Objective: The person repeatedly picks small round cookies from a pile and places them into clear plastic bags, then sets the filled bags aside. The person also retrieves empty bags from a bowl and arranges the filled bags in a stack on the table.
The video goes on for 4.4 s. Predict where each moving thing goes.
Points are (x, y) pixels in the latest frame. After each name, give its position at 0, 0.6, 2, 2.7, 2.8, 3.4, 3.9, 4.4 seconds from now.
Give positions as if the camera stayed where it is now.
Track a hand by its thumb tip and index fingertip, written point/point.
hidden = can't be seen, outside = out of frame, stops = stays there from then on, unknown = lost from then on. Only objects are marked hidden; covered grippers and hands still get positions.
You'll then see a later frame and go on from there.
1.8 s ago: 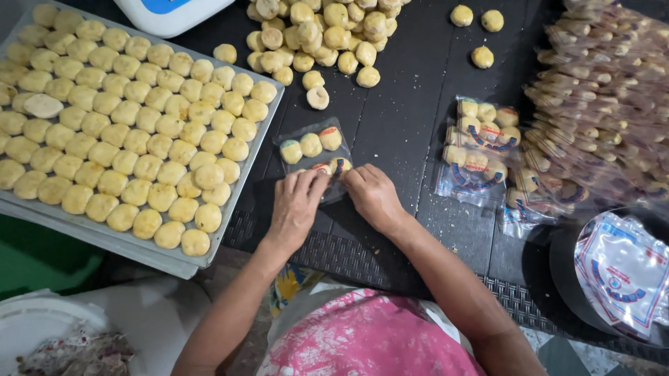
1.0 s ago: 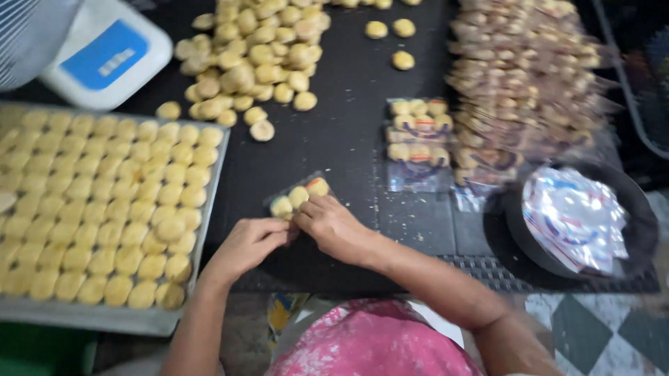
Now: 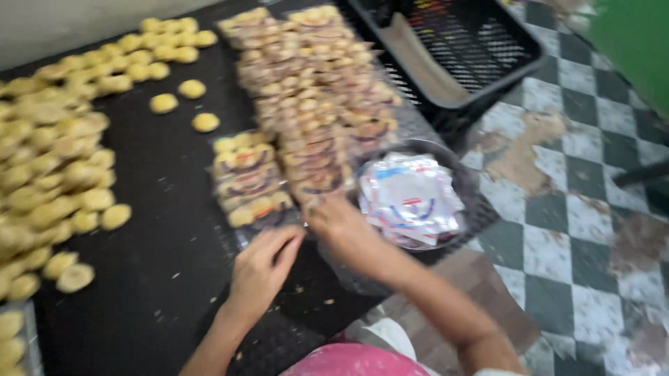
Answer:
clear printed plastic bag: (411, 195) (415, 187) (51, 333) (87, 371) outside outside outside (90, 369)
round yellow cookie: hidden hidden hidden hidden hidden (93, 322) (109, 324) (140, 356)
left hand: (301, 242)/(305, 234) (412, 219)/(409, 222) outside outside outside outside outside (136, 373)/(109, 352)
right hand: (312, 230)/(297, 216) (344, 273)/(342, 271) (121, 306)/(110, 303) (9, 232)/outside (29, 252)/(11, 214) (144, 282)/(106, 265) (117, 317)/(116, 308) (172, 362)/(133, 342)

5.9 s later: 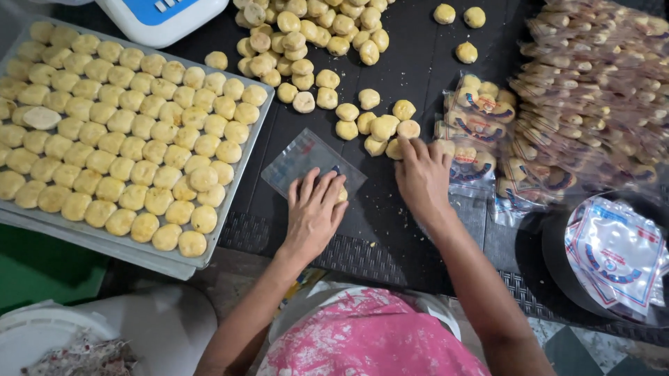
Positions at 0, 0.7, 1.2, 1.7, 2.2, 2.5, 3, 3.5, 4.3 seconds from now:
clear printed plastic bag: (313, 172) (308, 172) (304, 167) (296, 163) (296, 163) (309, 164) stops
round yellow cookie: hidden hidden hidden hidden (271, 151) (282, 165) stops
round yellow cookie: (341, 194) hidden hidden (297, 172) (292, 147) (298, 153) stops
round yellow cookie: (395, 149) (386, 187) (343, 185) (317, 166) (312, 140) stops
round yellow cookie: hidden hidden (390, 177) (387, 177) (387, 177) (387, 177) (387, 177) (351, 192) (334, 185)
left hand: (345, 200)/(343, 178) (336, 195)/(338, 177) (334, 198)/(334, 174) (301, 188)/(302, 181) (280, 189)/(284, 161) (322, 190)/(330, 166) (333, 186)/(333, 163) (329, 184)/(333, 160) (342, 189)/(341, 170)
right hand: (396, 168)/(399, 149) (376, 146)/(385, 129) (341, 197)/(351, 177) (327, 183)/(329, 183) (335, 189)/(327, 149) (363, 165)/(376, 139) (341, 203)/(340, 181) (353, 207)/(356, 186) (381, 130)/(382, 112)

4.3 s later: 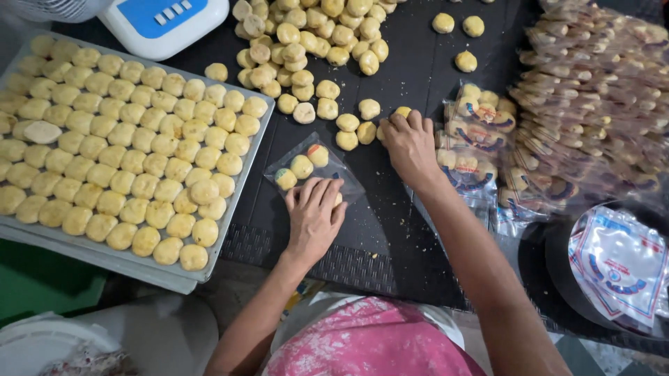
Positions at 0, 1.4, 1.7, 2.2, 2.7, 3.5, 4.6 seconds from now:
clear printed plastic bag: (313, 173) (307, 175) (304, 173) (292, 174) (311, 173) (489, 105) (533, 91)
round yellow cookie: (285, 179) (285, 179) (285, 179) (264, 172) (290, 161) hidden hidden
round yellow cookie: (301, 166) (301, 166) (301, 166) (282, 161) (310, 158) hidden hidden
round yellow cookie: (318, 156) (318, 156) (318, 156) (299, 152) (331, 156) hidden hidden
round yellow cookie: (337, 198) (326, 201) (313, 193) (294, 180) (312, 181) hidden hidden
round yellow cookie: (384, 133) (350, 201) (343, 193) (313, 173) (333, 179) hidden hidden
left hand: (344, 201)/(343, 182) (334, 208)/(335, 186) (330, 205)/(333, 188) (299, 205)/(308, 192) (295, 203)/(303, 196) (382, 194)/(389, 184) (525, 176)/(515, 175)
right hand: (383, 140)/(384, 122) (348, 219)/(358, 198) (340, 207)/(350, 184) (324, 184)/(326, 184) (334, 202)/(330, 194) (515, 107)/(515, 109) (530, 120)/(535, 104)

